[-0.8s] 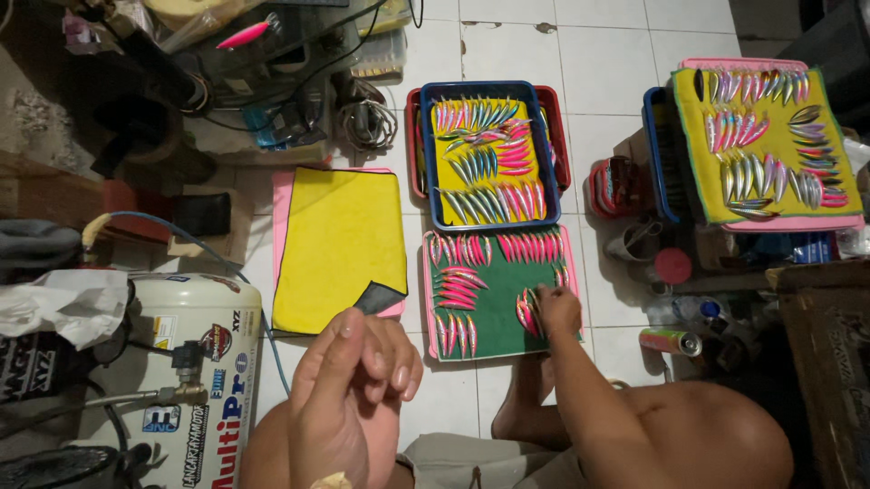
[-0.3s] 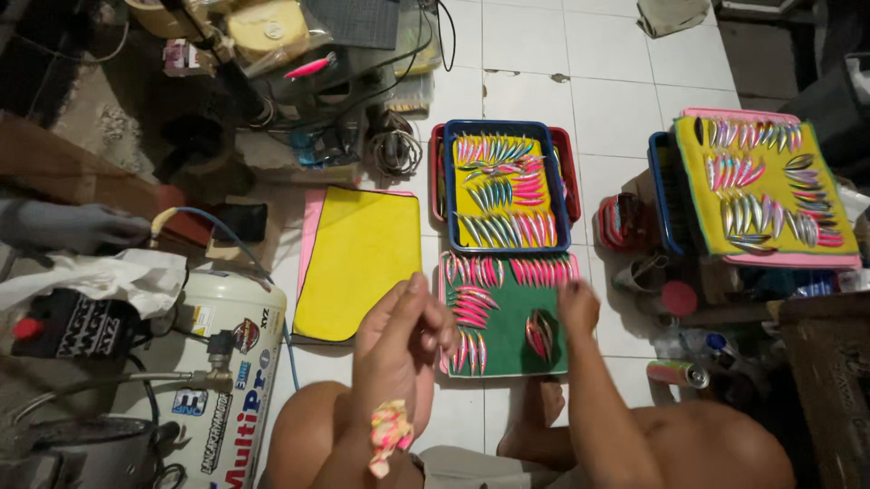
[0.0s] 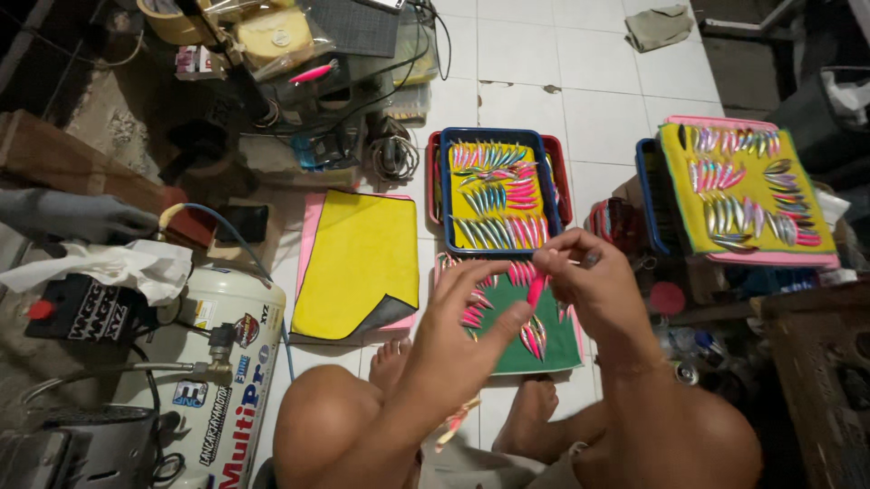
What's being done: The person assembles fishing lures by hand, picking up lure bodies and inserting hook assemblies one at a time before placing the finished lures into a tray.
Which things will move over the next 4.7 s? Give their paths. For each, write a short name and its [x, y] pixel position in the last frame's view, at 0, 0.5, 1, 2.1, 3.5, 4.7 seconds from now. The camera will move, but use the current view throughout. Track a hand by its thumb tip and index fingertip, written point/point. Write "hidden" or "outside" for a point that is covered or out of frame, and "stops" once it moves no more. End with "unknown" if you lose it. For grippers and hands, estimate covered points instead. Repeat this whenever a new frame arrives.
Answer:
pink fishing lure: [536, 289] [518, 332] [535, 339] [541, 328] [515, 324] [511, 320]
left hand: [523, 304]/[512, 273] [528, 309]/[533, 301] [539, 328]/[558, 329] [559, 340]/[550, 322] [547, 331]/[536, 315] [531, 323]/[540, 315]
right hand: [535, 254]/[545, 255] [570, 300]/[565, 281] [573, 316]/[559, 312] [574, 318]/[564, 310] [560, 329]/[576, 306] [542, 348]/[543, 359]

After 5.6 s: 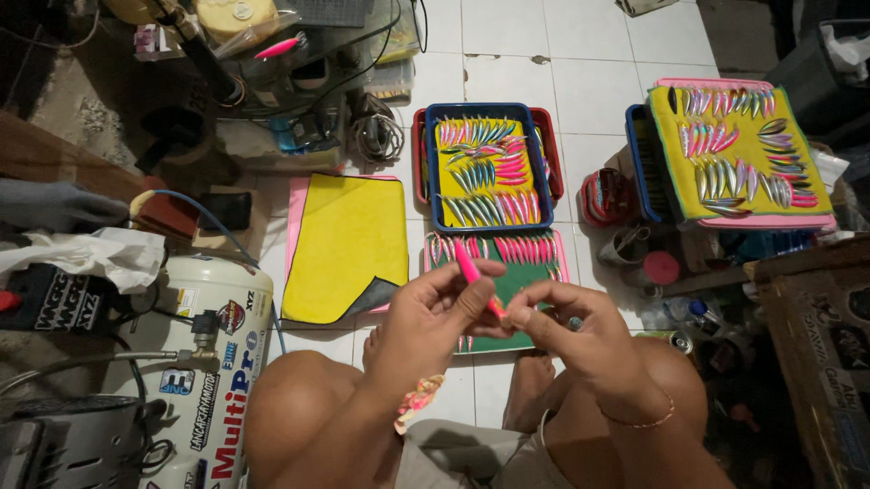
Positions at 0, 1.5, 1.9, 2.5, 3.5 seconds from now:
left hand: [493, 280]/[503, 269] [474, 265]/[488, 271] [476, 266]/[488, 266] [476, 266]/[489, 273] [485, 276]/[492, 271]

